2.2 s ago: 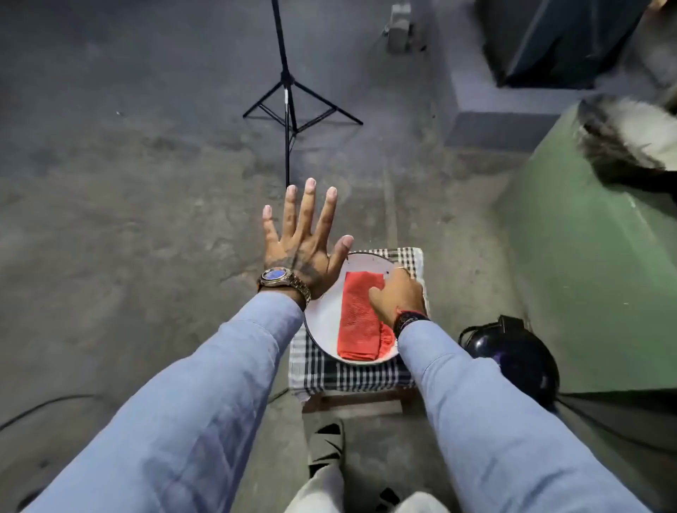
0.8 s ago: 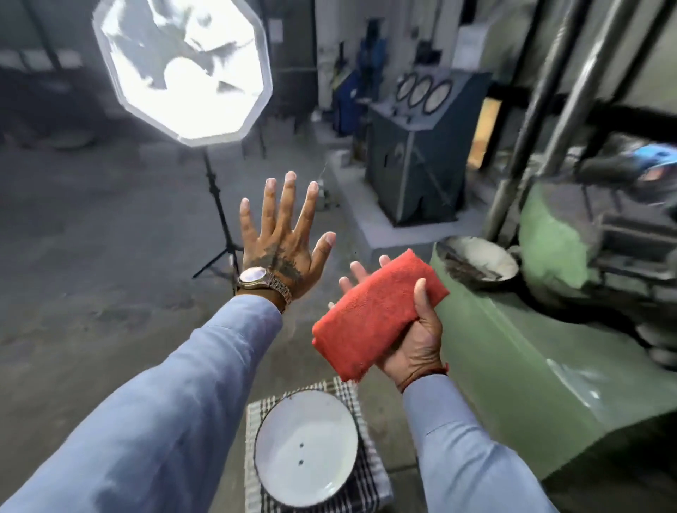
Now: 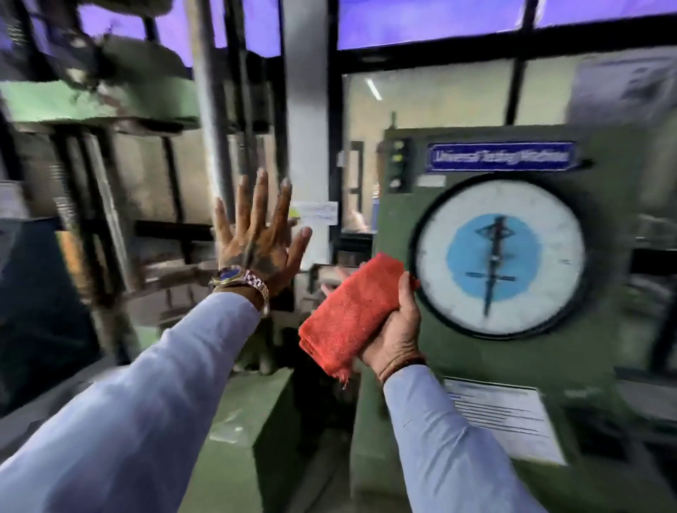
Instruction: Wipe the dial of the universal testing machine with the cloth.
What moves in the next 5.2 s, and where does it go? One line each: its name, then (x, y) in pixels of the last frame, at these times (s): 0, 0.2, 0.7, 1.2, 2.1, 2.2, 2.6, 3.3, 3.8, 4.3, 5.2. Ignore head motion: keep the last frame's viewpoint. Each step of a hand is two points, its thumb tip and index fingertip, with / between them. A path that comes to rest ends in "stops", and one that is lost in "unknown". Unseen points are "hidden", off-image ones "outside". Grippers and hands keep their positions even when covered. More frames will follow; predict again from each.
red cloth: (352, 314) (456, 292) (524, 252) (532, 211) (516, 213) (539, 211) (530, 212) (523, 204) (488, 201) (554, 228) (520, 186)
left hand: (305, 230)/(284, 184) (415, 229)/(397, 189) (478, 220)/(464, 192) (470, 221)/(453, 198) (469, 233)/(441, 207) (469, 232)/(441, 208) (465, 222)/(444, 201) (463, 241)/(439, 217) (461, 245)/(439, 218) (475, 228)/(453, 204) (468, 235)/(446, 210)
right hand: (398, 274)/(356, 271) (491, 264)/(456, 254) (553, 227)/(519, 239) (506, 207)/(519, 184) (487, 219)/(490, 197) (511, 207)/(524, 186) (500, 213)/(508, 192) (494, 201)/(507, 180) (460, 202)/(465, 181) (526, 218)/(547, 203) (485, 179)/(492, 165)

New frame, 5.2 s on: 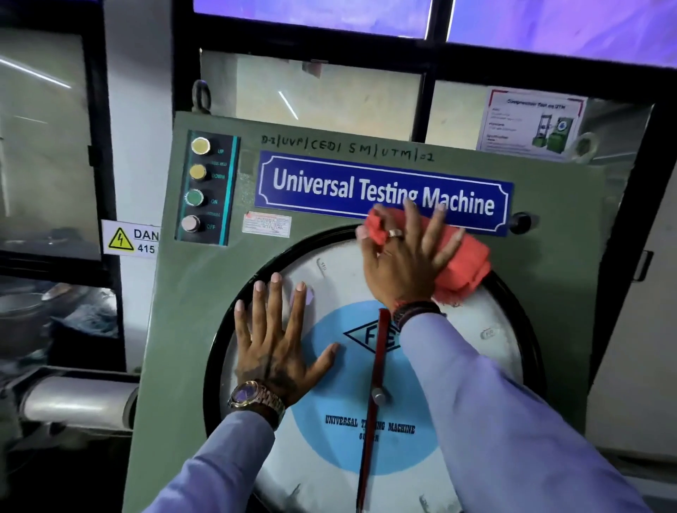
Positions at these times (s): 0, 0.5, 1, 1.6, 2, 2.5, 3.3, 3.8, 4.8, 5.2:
red cloth: (428, 254) (350, 249) (320, 256) (461, 267) (491, 287) (474, 278) (491, 332) (454, 311) (403, 293) (361, 294)
left hand: (332, 341)/(294, 285) (311, 358)/(272, 300) (307, 361)/(268, 306) (368, 303)/(347, 248) (390, 303)/(375, 248) (390, 303)/(375, 249) (369, 301)/(367, 250) (345, 304)/(335, 257) (305, 326)/(303, 280) (280, 341)/(262, 296)
right hand: (367, 233)/(382, 206) (292, 253)/(290, 228) (270, 285)/(256, 247) (420, 251)/(434, 218) (452, 267)/(470, 237) (431, 262)/(450, 228) (448, 305)/(481, 277) (412, 289)/(442, 257) (357, 279)/(378, 241) (316, 288)/(327, 248)

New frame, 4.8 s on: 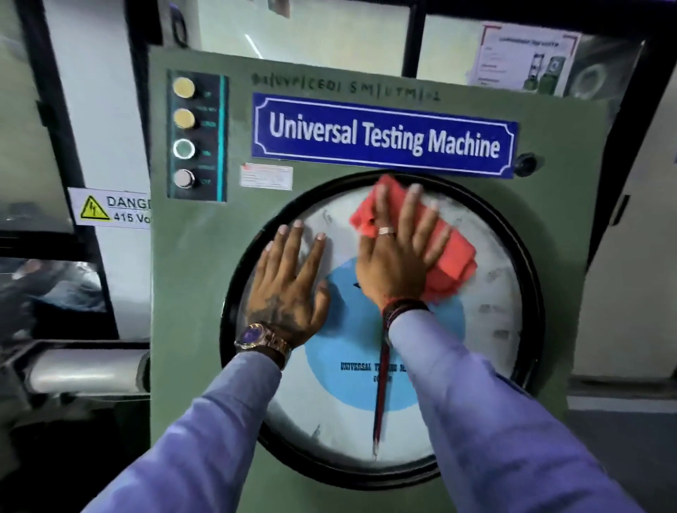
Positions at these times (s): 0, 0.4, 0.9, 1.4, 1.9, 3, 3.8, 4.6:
red cloth: (415, 240) (374, 243) (393, 253) (432, 255) (469, 276) (393, 252) (353, 260) (318, 291)
left hand: (319, 279)/(312, 233) (294, 296)/(271, 251) (325, 320)/(281, 260) (335, 321)/(287, 256) (317, 301)/(279, 253) (255, 265)/(252, 232) (234, 270)/(245, 230) (230, 310)/(237, 237)
right hand: (368, 229)/(388, 189) (326, 240)/(336, 198) (345, 266)/(344, 223) (392, 251)/(389, 221) (522, 198)/(523, 221) (383, 221)/(372, 188) (352, 229)/(351, 194) (309, 255)/(297, 214)

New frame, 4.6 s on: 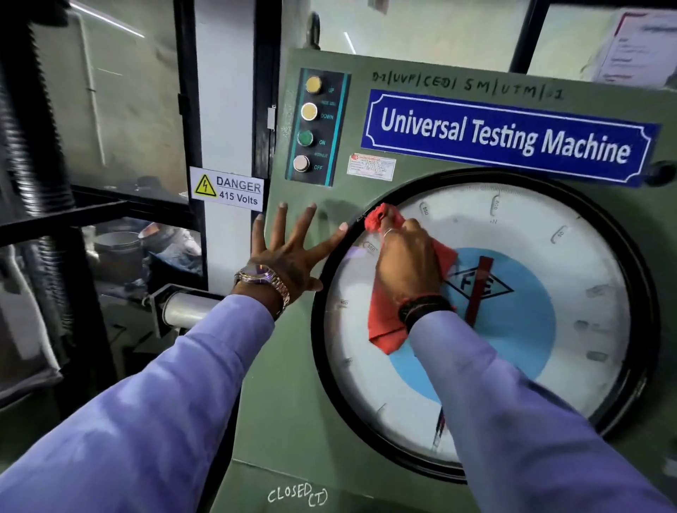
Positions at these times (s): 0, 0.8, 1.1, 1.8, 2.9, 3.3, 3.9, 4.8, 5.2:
red cloth: (406, 277) (368, 314) (351, 353) (359, 435) (419, 471) (416, 492) outside (514, 503) (543, 490)
left hand: (323, 282)/(341, 218) (319, 309)/(333, 232) (315, 336)/(323, 248) (316, 357)/(314, 272) (344, 371)/(377, 326) (357, 371)/(384, 323) (434, 420)/(450, 328) (491, 388)/(511, 303) (531, 380)/(551, 294)
right hand: (403, 242)/(396, 203) (353, 279)/(349, 261) (341, 323)/(339, 308) (343, 400)/(334, 385) (402, 469)/(386, 432) (404, 475)/(391, 437) (464, 506)/(458, 472) (535, 484)/(525, 451) (575, 460)/(554, 438)

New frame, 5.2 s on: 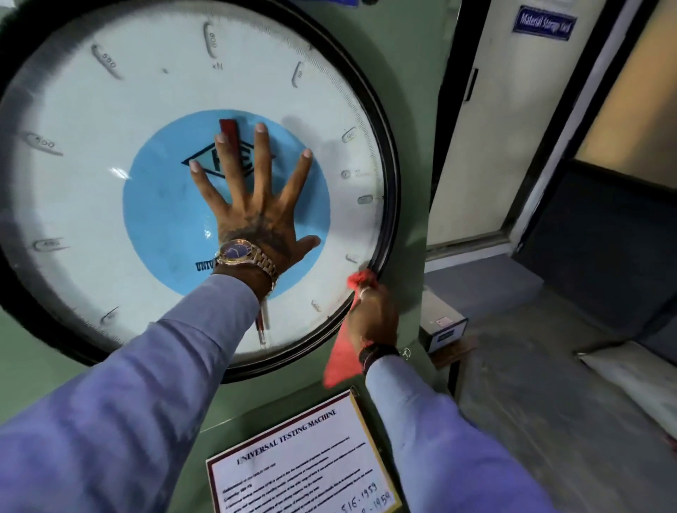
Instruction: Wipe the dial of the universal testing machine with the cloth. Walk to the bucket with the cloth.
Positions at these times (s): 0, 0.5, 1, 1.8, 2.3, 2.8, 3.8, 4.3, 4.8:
red cloth: (351, 328) (376, 288) (404, 200) (395, 147) (350, 98) (277, 60) (223, 55) (151, 96) outside
left hand: (315, 243)/(301, 145) (329, 236)/(309, 132) (332, 214)/(293, 100) (315, 170)/(256, 59) (228, 130)/(178, 35) (198, 149)/(153, 47) (174, 163)/(116, 56) outside unknown
right hand: (367, 293)/(351, 283) (382, 254)/(365, 247) (402, 172)/(384, 186) (385, 165)/(375, 119) (333, 102)/(317, 54) (247, 66)/(239, 9) (182, 67)/outside outside unknown

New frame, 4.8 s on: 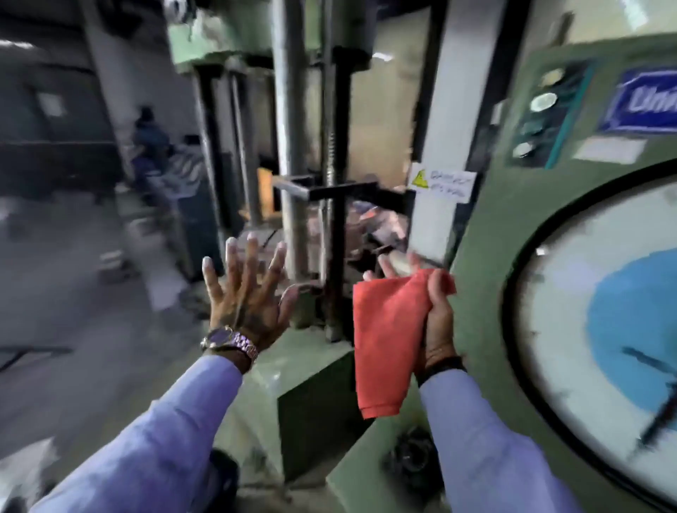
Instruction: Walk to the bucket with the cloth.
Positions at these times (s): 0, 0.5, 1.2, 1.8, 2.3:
red cloth: (431, 326) (242, 387) (159, 407) (151, 396) (142, 417)
left hand: (294, 290)/(280, 247) (112, 404)/(92, 361) (59, 412)/(42, 376) (68, 388)/(58, 358) (93, 386)/(84, 360)

